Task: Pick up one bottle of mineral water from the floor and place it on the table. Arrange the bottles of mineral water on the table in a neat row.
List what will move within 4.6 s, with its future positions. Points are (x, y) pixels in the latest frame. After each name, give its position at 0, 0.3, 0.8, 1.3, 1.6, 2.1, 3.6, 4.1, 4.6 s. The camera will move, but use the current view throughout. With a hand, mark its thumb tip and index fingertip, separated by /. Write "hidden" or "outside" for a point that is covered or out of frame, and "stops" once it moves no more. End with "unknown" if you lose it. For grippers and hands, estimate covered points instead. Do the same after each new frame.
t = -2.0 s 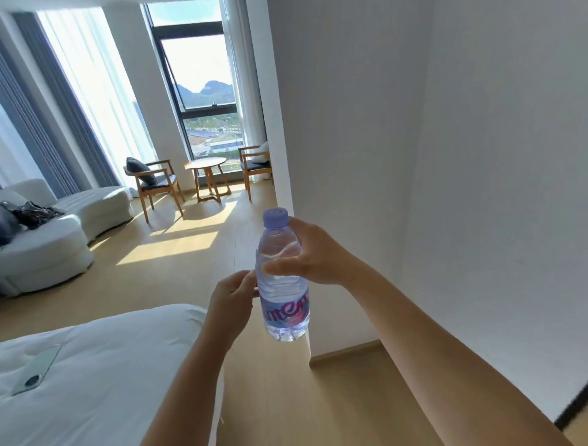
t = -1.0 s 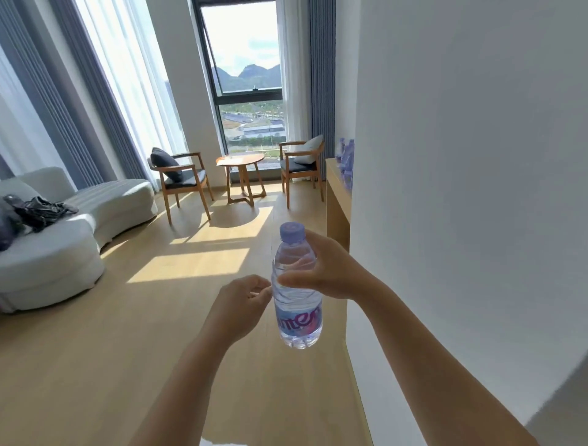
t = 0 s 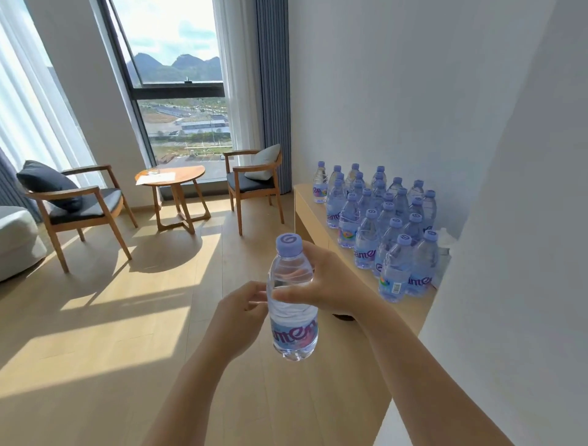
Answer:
clear water bottle with blue cap: (293, 300) (261, 217) (260, 166) (287, 137) (298, 126) (320, 123) (336, 125) (320, 108) (320, 108)
clear water bottle with blue cap: (320, 183) (320, 183) (320, 183) (320, 183) (320, 183) (320, 183) (320, 183) (320, 164) (321, 145)
left hand: (266, 297)/(279, 292) (260, 237)/(270, 232) (266, 194)/(273, 182) (296, 159)/(296, 148) (307, 146)/(308, 140) (333, 152)/(338, 147) (331, 184)/(341, 181) unknown
right hand: (272, 291)/(275, 256) (255, 223)/(259, 205) (259, 175)/(265, 165) (288, 150)/(290, 145) (300, 137)/(305, 134) (329, 142)/(334, 143) (350, 148)/(356, 150) (335, 151)/(336, 149) (321, 143)/(330, 141)

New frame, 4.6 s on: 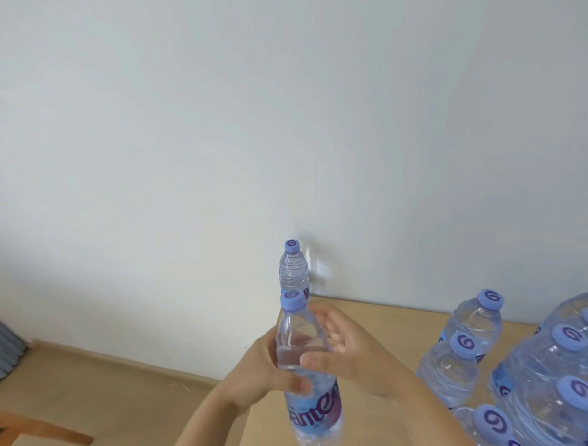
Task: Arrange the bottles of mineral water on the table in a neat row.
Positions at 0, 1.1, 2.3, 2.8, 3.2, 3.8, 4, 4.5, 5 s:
clear water bottle with blue cap: (308, 368) (266, 231) (264, 221) (280, 256) (284, 305) (287, 311) (288, 311) (288, 296) (288, 290)
clear water bottle with blue cap: (482, 429) (482, 429) (482, 429) (482, 429) (482, 429) (482, 429) (482, 429) (482, 429) outside
left hand: (319, 375)/(319, 330) (288, 307)/(280, 270) (289, 293)/(265, 262) (298, 327)/(295, 295) (297, 348)/(290, 320) (300, 339)/(288, 319) (301, 336)/(290, 319) (333, 353)/(327, 342) outside/(402, 432)
right hand: (297, 360)/(294, 313) (248, 200)/(265, 180) (246, 179)/(267, 162) (254, 226)/(267, 212) (266, 286)/(279, 273) (273, 290)/(282, 277) (274, 291)/(283, 276) (298, 285)/(305, 268) (442, 439)/(468, 417)

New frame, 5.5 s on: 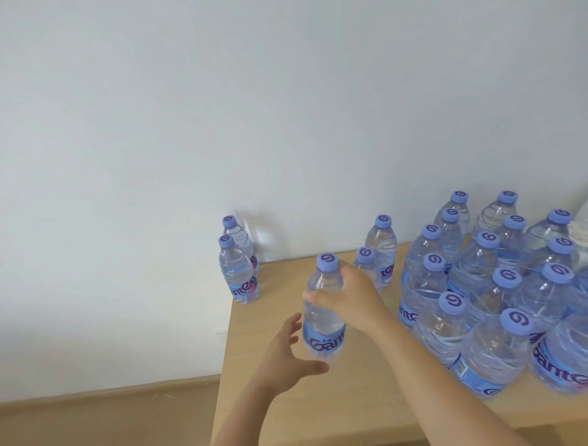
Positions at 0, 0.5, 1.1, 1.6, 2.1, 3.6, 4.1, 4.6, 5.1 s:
clear water bottle with blue cap: (324, 308) (241, 289) (232, 284) (237, 296) (236, 296) hidden (230, 284) stops
clear water bottle with blue cap: (366, 268) (366, 268) (366, 268) (366, 268) (366, 268) hidden hidden (234, 302) (225, 324)
left hand: (327, 367)/(304, 313) (253, 345)/(257, 323) (250, 325)/(244, 304) (256, 326)/(239, 309) (255, 326)/(238, 312) unknown
right hand: (302, 292)/(316, 272) (210, 268)/(221, 239) (205, 278)/(213, 251) (214, 297)/(223, 274) (215, 297)/(227, 272) unknown

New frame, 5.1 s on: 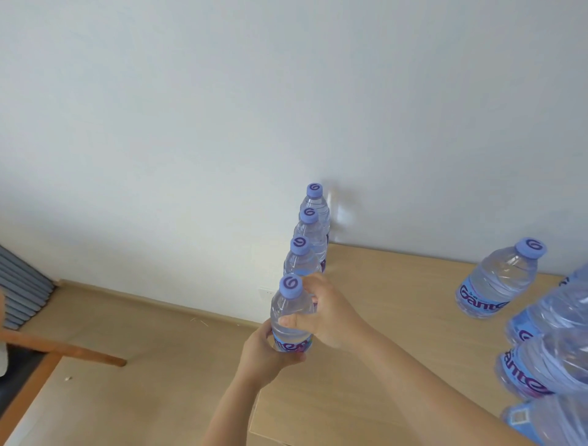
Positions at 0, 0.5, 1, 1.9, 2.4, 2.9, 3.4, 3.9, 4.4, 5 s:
clear water bottle with blue cap: (551, 421) (551, 421) (551, 421) hidden hidden (502, 353) (413, 315) (328, 345) (294, 364) (282, 362)
left hand: (305, 361)/(292, 328) (310, 350)/(296, 324) (312, 351)/(291, 327) unknown
right hand: (277, 317)/(278, 286) (281, 312)/(280, 279) (293, 313)/(294, 273) outside/(578, 298) unknown

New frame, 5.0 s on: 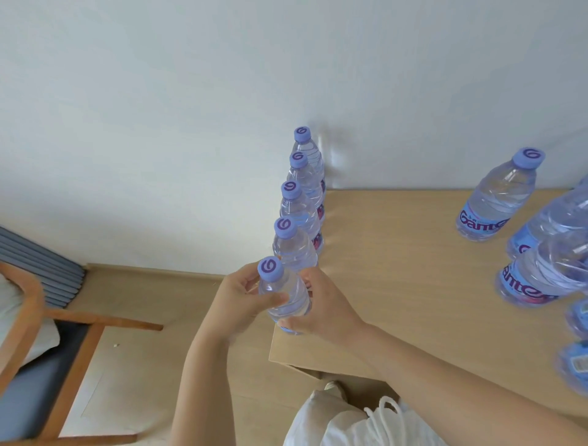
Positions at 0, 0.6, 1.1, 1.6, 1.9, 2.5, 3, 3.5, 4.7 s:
clear water bottle with blue cap: (284, 296) (288, 301) (295, 293) stops
clear water bottle with blue cap: (544, 271) (544, 271) (565, 264) (524, 258) (467, 266) (421, 272) (425, 257) (381, 196) (344, 164)
left hand: (285, 299)/(285, 267) (291, 288)/(262, 244) outside (578, 252)/(553, 230) (524, 216)/(484, 209) (439, 225)/(430, 207) (444, 209)/(431, 197) (400, 168)/(386, 158) (340, 144)/(335, 137)
right hand: (281, 318)/(295, 287) (283, 330)/(294, 284) (493, 290)/(491, 273) (521, 303)/(582, 292) (483, 280)/(458, 261) (431, 313)/(393, 274) (435, 308)/(400, 260) (380, 248)/(388, 236) (332, 207)/(354, 185)

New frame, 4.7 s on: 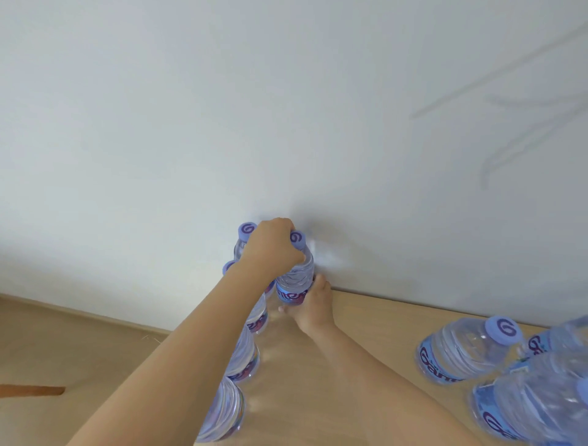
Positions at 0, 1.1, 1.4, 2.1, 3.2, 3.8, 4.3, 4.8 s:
clear water bottle with blue cap: (467, 349) (434, 414) (391, 405) (290, 329) (287, 319) stops
clear water bottle with blue cap: (524, 400) (524, 400) (524, 400) (524, 400) (524, 400) (541, 403) (488, 430) (361, 423)
left hand: (293, 249)/(286, 245) (470, 421)/(432, 373) (433, 413)/(392, 364) (297, 324)/(282, 285) (311, 290)/(306, 261) outside/(553, 366) outside/(539, 402) (406, 428)/(370, 388)
right hand: (279, 307)/(308, 282) outside/(441, 419) outside/(388, 441) (271, 383)/(289, 354) (292, 354)/(312, 317) outside outside outside

